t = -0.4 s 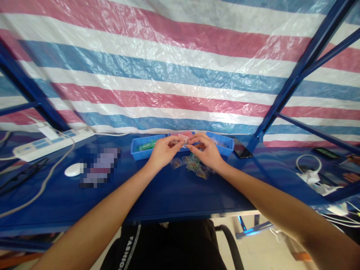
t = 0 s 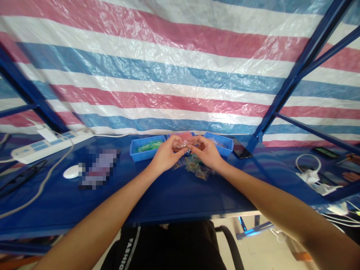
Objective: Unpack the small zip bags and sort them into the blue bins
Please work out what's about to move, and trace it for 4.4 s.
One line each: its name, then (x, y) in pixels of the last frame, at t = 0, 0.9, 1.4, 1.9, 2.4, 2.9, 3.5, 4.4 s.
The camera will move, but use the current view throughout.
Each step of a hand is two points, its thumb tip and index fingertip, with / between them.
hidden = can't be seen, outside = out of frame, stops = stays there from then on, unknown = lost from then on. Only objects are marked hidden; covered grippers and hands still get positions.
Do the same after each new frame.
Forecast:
right hand: (188, 146)/(189, 142) (204, 135)/(203, 136) (202, 136)/(200, 137) (191, 152)/(191, 151) (186, 178)/(182, 162) (186, 164)/(186, 165) (191, 144)/(193, 148) (188, 149)/(187, 149)

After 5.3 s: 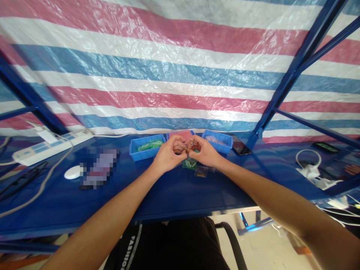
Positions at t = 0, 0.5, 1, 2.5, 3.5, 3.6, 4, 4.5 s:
small clear zip bag: (187, 149) (188, 145) (186, 146) (189, 146) (185, 146) (185, 147) (189, 144) (193, 139)
left hand: (188, 155)/(185, 143) (188, 150)/(183, 137) (189, 150)/(184, 138) (187, 148)/(190, 144) (189, 153)/(190, 139) (187, 151)/(190, 139) (186, 147)/(188, 143) (190, 151)/(189, 146)
right hand: (188, 154)/(186, 146) (188, 148)/(188, 145) (187, 149)/(189, 147) (190, 144)/(192, 147) (189, 145)/(193, 148) (189, 144)/(194, 149) (190, 139)/(193, 146) (194, 138)/(194, 139)

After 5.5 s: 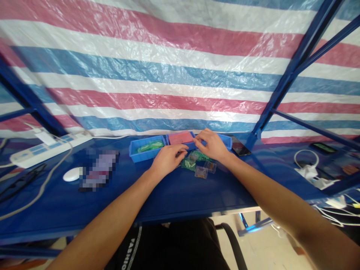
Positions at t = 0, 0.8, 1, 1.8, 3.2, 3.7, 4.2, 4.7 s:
left hand: (186, 153)/(190, 150) (189, 151)/(186, 139) (188, 152)/(186, 140) (186, 153)/(184, 140) (187, 149)/(188, 148) (185, 149)/(188, 145) (186, 148)/(186, 143) (189, 154)/(192, 144)
right hand: (195, 141)/(197, 144) (188, 146)/(192, 139) (187, 148)/(190, 142) (187, 151)/(186, 144) (189, 142)/(189, 148) (187, 148)/(188, 149) (188, 147)/(189, 148) (190, 143)/(191, 141)

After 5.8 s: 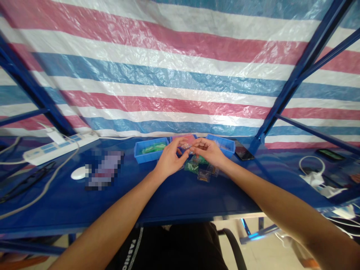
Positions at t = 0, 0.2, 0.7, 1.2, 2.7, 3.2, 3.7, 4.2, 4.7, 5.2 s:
left hand: (189, 151)/(189, 141) (193, 155)/(193, 144) (188, 148)/(188, 146) (192, 153)/(194, 145) (196, 169)/(199, 164) (192, 151)/(191, 148) (190, 149)/(189, 145) (189, 153)/(191, 146) (191, 156)/(195, 141) (188, 151)/(193, 148)
right hand: (191, 150)/(192, 147) (193, 147)/(193, 142) (194, 144)/(192, 151) (193, 145)/(196, 150) (205, 139)/(209, 139) (194, 149)/(191, 147) (191, 149)/(190, 145) (192, 156)/(189, 148) (193, 151)/(192, 143) (192, 150)/(192, 142)

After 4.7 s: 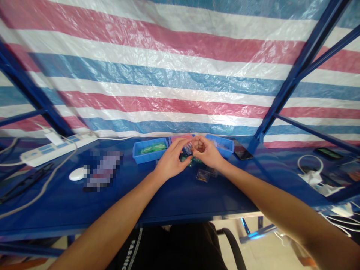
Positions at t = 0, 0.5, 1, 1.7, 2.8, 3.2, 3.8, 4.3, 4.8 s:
left hand: (190, 156)/(194, 141) (187, 152)/(192, 148) (186, 152)/(187, 148) (191, 157)/(193, 146) (191, 156)/(194, 143) (189, 153)/(192, 151) (188, 150)/(188, 144) (192, 153)/(193, 139) (188, 150)/(190, 142)
right hand: (192, 151)/(190, 143) (191, 150)/(191, 142) (190, 150)/(188, 149) (192, 149)/(194, 150) (194, 143)/(196, 147) (192, 145)/(194, 151) (191, 147)/(194, 154) (193, 143)/(197, 151) (191, 146)/(196, 150)

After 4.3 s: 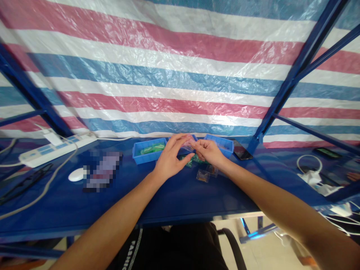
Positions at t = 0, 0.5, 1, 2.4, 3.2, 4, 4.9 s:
zip bag with green pieces: hidden hidden hidden (189, 163) (189, 162) (186, 154) (188, 153)
left hand: (192, 154)/(193, 140) (188, 150)/(190, 142) (186, 148)/(188, 144) (194, 168)/(197, 160) (192, 167)/(196, 162) (186, 148)/(187, 147) (187, 152)/(187, 143)
right hand: (193, 144)/(197, 151) (191, 146)/(196, 150) (190, 152)/(190, 150) (202, 139)/(207, 141) (191, 153)/(192, 158) (190, 155)/(188, 148) (190, 152)/(190, 146)

